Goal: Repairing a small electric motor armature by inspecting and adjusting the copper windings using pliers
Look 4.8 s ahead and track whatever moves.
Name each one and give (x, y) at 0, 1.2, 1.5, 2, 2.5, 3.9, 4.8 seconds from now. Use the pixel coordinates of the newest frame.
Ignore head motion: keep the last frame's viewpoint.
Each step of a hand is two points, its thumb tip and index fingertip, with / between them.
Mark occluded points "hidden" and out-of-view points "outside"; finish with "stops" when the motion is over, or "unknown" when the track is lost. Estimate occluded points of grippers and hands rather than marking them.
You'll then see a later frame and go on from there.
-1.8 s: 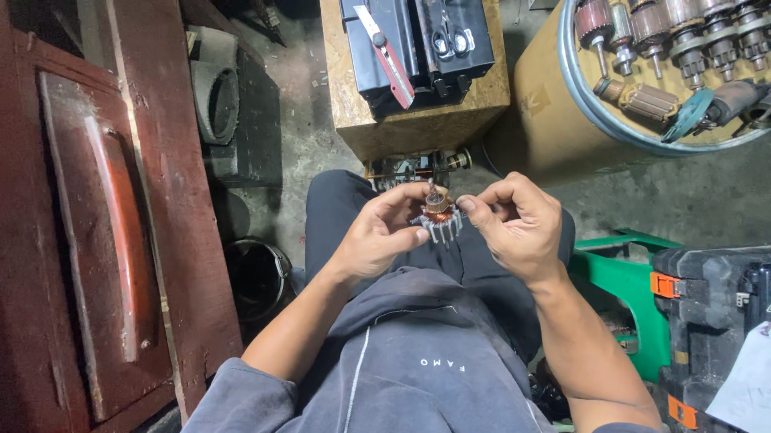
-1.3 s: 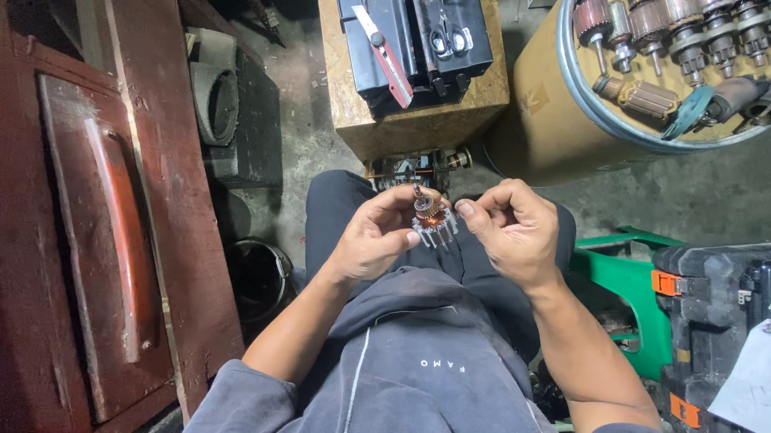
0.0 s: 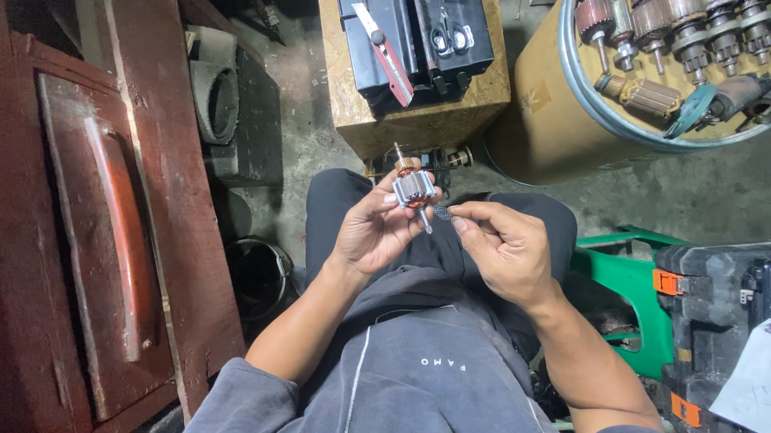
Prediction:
small copper-wound motor armature: (413, 189) (425, 200) (428, 206) (432, 213) (436, 216) (418, 197) (421, 193)
left hand: (396, 201)/(417, 161) (428, 202)/(424, 182) (434, 213)/(427, 185) (442, 220)/(434, 185) (432, 231)/(436, 185) (399, 208)/(424, 168) (409, 199)/(418, 176)
right hand: (460, 220)/(453, 213) (448, 206)/(440, 206) (448, 198)/(444, 199) (450, 189)/(451, 190) (463, 194)/(472, 188) (452, 228)/(447, 218) (448, 219)/(437, 215)

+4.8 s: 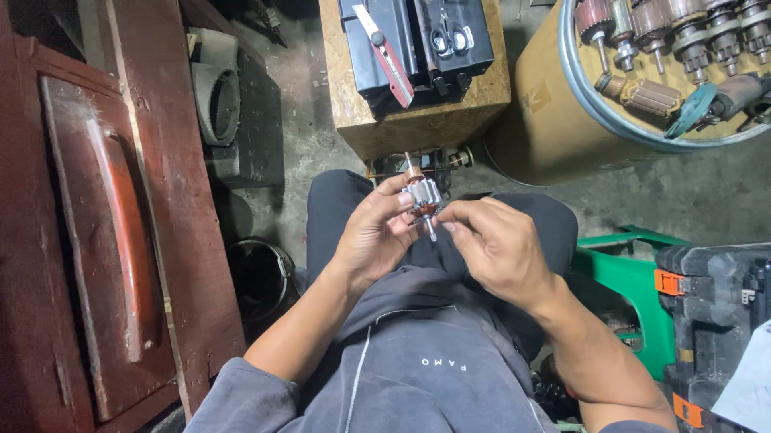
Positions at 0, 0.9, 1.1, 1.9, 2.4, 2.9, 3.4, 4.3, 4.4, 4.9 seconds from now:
small copper-wound motor armature: (422, 194) (427, 210) (428, 211) (433, 218) (421, 212) (418, 193) (425, 196) (430, 213) (430, 214) (437, 217)
left hand: (409, 199)/(419, 177) (438, 215)/(426, 187) (437, 222)/(426, 187) (428, 234)/(431, 196) (408, 220)/(423, 180) (402, 206)/(428, 167) (413, 200)/(423, 180) (439, 218)/(429, 190) (441, 222)/(430, 192) (438, 232)/(435, 192)
right hand: (449, 219)/(438, 215) (445, 199)/(448, 199) (450, 193)/(450, 196) (464, 195)/(470, 192) (460, 207)/(458, 199) (455, 223)/(447, 212) (451, 216)/(439, 216) (448, 193)/(452, 195) (448, 192)/(454, 194) (457, 197)/(463, 200)

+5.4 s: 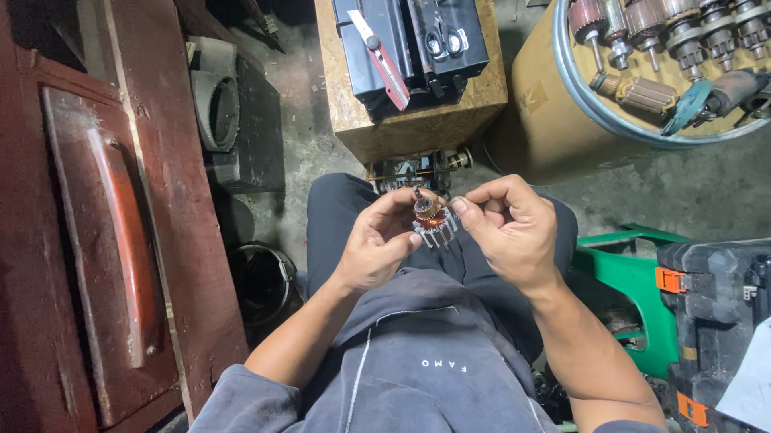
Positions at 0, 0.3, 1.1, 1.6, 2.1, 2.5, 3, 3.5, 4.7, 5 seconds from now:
small copper-wound motor armature: (432, 223) (431, 222) (415, 197) (415, 194) (422, 195) (422, 199) (425, 204) (427, 214) (433, 223) (430, 224)
left hand: (424, 238)/(427, 199) (423, 237)/(426, 198) (398, 210)/(420, 172) (398, 208)/(420, 169) (404, 203)/(421, 178) (412, 200)/(418, 193) (428, 205)/(422, 196) (433, 217)/(425, 197) (424, 239)/(429, 200) (421, 240)/(427, 199)
right hand: (460, 202)/(469, 202) (459, 201)/(470, 201) (454, 229)/(451, 218) (457, 228)/(451, 218) (454, 226)/(446, 219) (449, 221)/(439, 214) (447, 208)/(445, 207) (439, 198)/(444, 199) (457, 203)/(470, 205) (456, 206)/(466, 208)

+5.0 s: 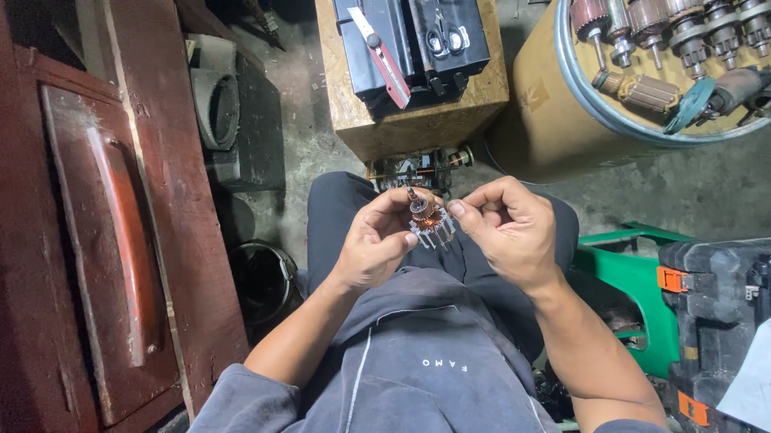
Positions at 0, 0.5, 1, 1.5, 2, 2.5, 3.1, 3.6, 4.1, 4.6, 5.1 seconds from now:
small copper-wound motor armature: (429, 224) (415, 203) (417, 199) (421, 199) (423, 204) (432, 218) (436, 226) (437, 225) (432, 189) (428, 182) (423, 179)
left hand: (420, 240)/(426, 199) (401, 214)/(419, 178) (400, 211)/(420, 174) (412, 209)/(408, 178) (425, 216)/(409, 182) (438, 227)/(434, 190) (435, 239)/(438, 206) (442, 233)/(439, 202) (423, 195)/(423, 173) (420, 186)/(414, 171) (421, 181)/(411, 167)
right hand: (455, 205)/(465, 207) (453, 218)/(450, 212) (451, 227)/(444, 219) (448, 222)/(444, 216) (451, 219)/(446, 214) (443, 203)/(445, 195) (442, 210)/(447, 210) (442, 204)/(449, 205) (442, 211)/(453, 192) (432, 203)/(438, 196) (432, 202)/(435, 191)

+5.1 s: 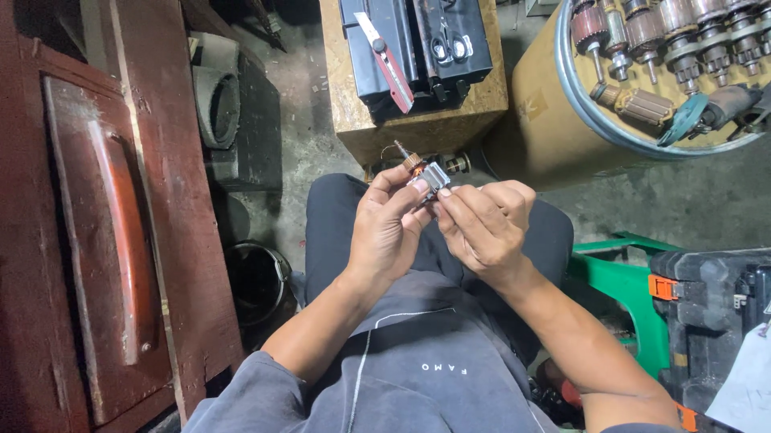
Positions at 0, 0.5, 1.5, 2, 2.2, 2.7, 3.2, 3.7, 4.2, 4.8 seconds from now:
small copper-wound motor armature: (429, 182) (423, 180) (434, 206) (437, 211) (436, 213) (438, 220) (431, 227) (428, 224) (423, 198) (428, 199)
left hand: (426, 183)/(416, 169) (416, 185)/(412, 167) (440, 200)/(429, 191) (451, 215)/(437, 192) (447, 221)/(434, 189) (431, 235)/(433, 193) (421, 239)/(435, 197) (414, 235)/(429, 194) (405, 210)/(428, 175) (415, 201)/(424, 185)
right hand: (437, 204)/(441, 194) (425, 232)/(463, 196) (454, 198)/(449, 199) (451, 190)/(449, 191) (452, 193)/(454, 193) (463, 201)/(473, 207) (461, 206)/(472, 214) (460, 210)/(469, 217) (457, 217)/(448, 210) (453, 219)/(444, 215)

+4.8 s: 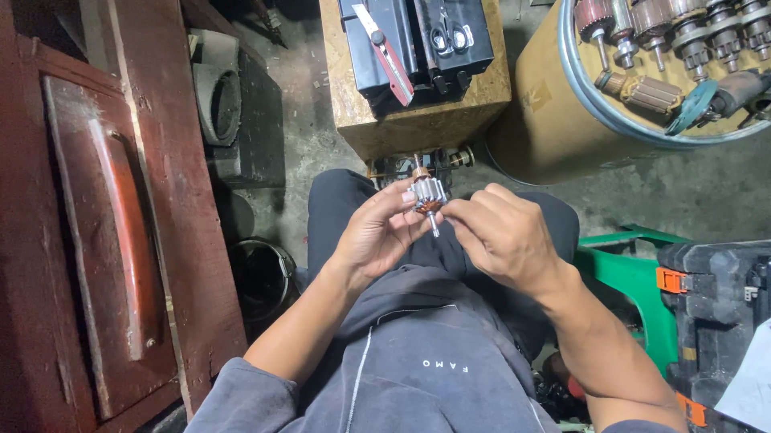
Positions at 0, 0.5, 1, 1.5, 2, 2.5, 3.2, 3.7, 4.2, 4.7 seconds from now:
small copper-wound motor armature: (428, 194) (427, 200) (433, 211) (437, 214) (433, 215) (423, 199) (425, 193) (423, 200) (429, 211) (433, 212)
left hand: (414, 196)/(424, 179) (430, 201)/(423, 189) (443, 224)/(434, 188) (431, 229)/(435, 188) (426, 228)/(433, 187) (407, 210)/(429, 174) (410, 200)/(423, 176) (422, 200)/(413, 188) (434, 217)/(426, 190) (433, 222)/(434, 185)
right hand: (452, 212)/(444, 209) (455, 204)/(446, 203) (449, 192)/(451, 192) (462, 196)/(470, 196) (459, 199)/(466, 201) (458, 211)/(451, 204) (454, 215)/(445, 211) (457, 212)/(444, 206) (447, 193)/(450, 193) (454, 192)/(458, 189)

